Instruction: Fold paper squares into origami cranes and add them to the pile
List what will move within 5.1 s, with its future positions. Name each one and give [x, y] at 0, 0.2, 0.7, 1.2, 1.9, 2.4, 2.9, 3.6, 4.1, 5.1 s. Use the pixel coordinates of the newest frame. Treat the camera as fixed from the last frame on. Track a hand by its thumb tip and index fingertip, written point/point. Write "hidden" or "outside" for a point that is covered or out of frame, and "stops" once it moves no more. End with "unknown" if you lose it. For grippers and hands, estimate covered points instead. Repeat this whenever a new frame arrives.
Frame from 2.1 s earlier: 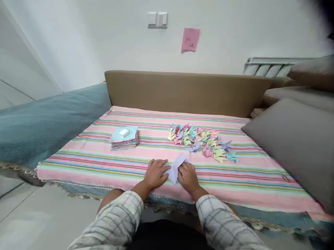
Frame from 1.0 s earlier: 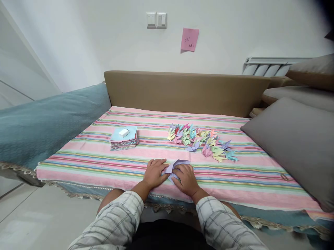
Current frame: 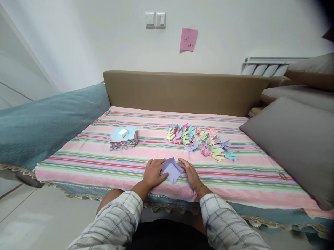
left hand: [168, 174]/[168, 163] [168, 174]/[168, 163] [167, 174]/[171, 164] [166, 176]/[172, 166] [166, 174]/[172, 167] [168, 175]/[172, 167] [168, 176]/[171, 165] [168, 176]/[171, 165] [171, 186]/[170, 167] [169, 177]/[168, 165]
right hand: [186, 165]/[178, 159] [183, 166]/[176, 161] [182, 167]/[175, 165] [182, 166]/[175, 167] [178, 167]/[177, 171] [176, 173]/[177, 170] [175, 177]/[171, 170] [176, 180]/[177, 181] [178, 175]/[175, 171] [178, 175]/[175, 172]

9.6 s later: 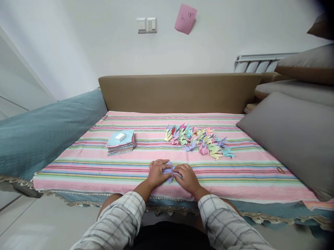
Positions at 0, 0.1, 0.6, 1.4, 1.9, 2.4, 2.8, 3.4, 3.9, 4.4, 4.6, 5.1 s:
left hand: [171, 175]/[172, 168] [171, 175]/[172, 167] [171, 174]/[173, 166] [173, 183]/[172, 175] [173, 177]/[172, 171] [174, 175]/[173, 169] [176, 175]/[175, 169] [176, 175]/[174, 171] [172, 173]/[173, 168] [172, 179]/[169, 175] [169, 175]/[167, 175] [169, 174]/[164, 175]
right hand: [174, 175]/[173, 173] [174, 174]/[173, 173] [174, 174]/[173, 173] [176, 174]/[174, 172] [178, 173]/[177, 174] [179, 172]/[178, 161] [177, 172]/[178, 161] [179, 171]/[178, 172] [178, 172]/[179, 174] stops

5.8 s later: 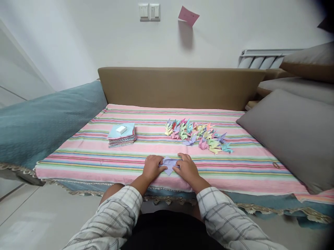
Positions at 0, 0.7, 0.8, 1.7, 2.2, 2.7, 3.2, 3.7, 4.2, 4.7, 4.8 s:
left hand: [166, 168]/[162, 165] [168, 176]/[173, 175] [170, 178]/[176, 174] [171, 179]/[178, 170] [171, 179]/[178, 169] [171, 179]/[177, 170] [171, 179]/[178, 170] [171, 179]/[177, 170] [172, 179]/[178, 171] [171, 178]/[176, 170] [172, 176]/[176, 168]
right hand: [174, 167]/[176, 168] [175, 167]/[176, 169] [175, 167]/[177, 168] [181, 164]/[180, 166] [180, 163]/[180, 166] [178, 165]/[178, 167] [178, 167]/[180, 168] [183, 167]/[183, 165] [189, 165]/[186, 163] [178, 164]/[179, 166] [177, 163]/[179, 166]

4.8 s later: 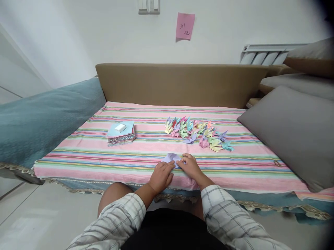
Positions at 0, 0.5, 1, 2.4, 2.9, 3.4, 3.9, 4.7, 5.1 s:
right hand: [177, 162]/[179, 165] [176, 162]/[178, 166] [177, 164]/[179, 167] [178, 166]/[181, 165] [188, 166]/[183, 165] [182, 164]/[183, 167] [181, 165]/[183, 168] [182, 162]/[182, 163] [181, 160]/[180, 162]

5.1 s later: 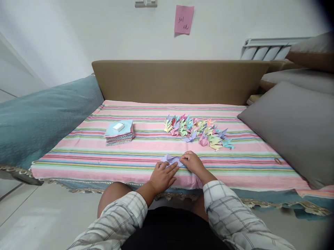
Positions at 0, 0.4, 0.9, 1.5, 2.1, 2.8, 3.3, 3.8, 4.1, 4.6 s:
left hand: [176, 178]/[180, 167] [176, 178]/[180, 169] [177, 178]/[181, 170] [179, 177]/[182, 174] [179, 178]/[184, 174] [178, 181]/[184, 176] [167, 178]/[172, 171] [163, 178]/[166, 169] [171, 180]/[175, 171] [169, 170]/[174, 166]
right hand: [181, 159]/[179, 161] [181, 159]/[179, 160] [180, 159]/[180, 160] [180, 159]/[181, 161] [180, 159]/[181, 161] [192, 171]/[183, 165] [189, 171]/[182, 166] [186, 171]/[180, 167] [183, 163]/[180, 161] [182, 163]/[177, 165]

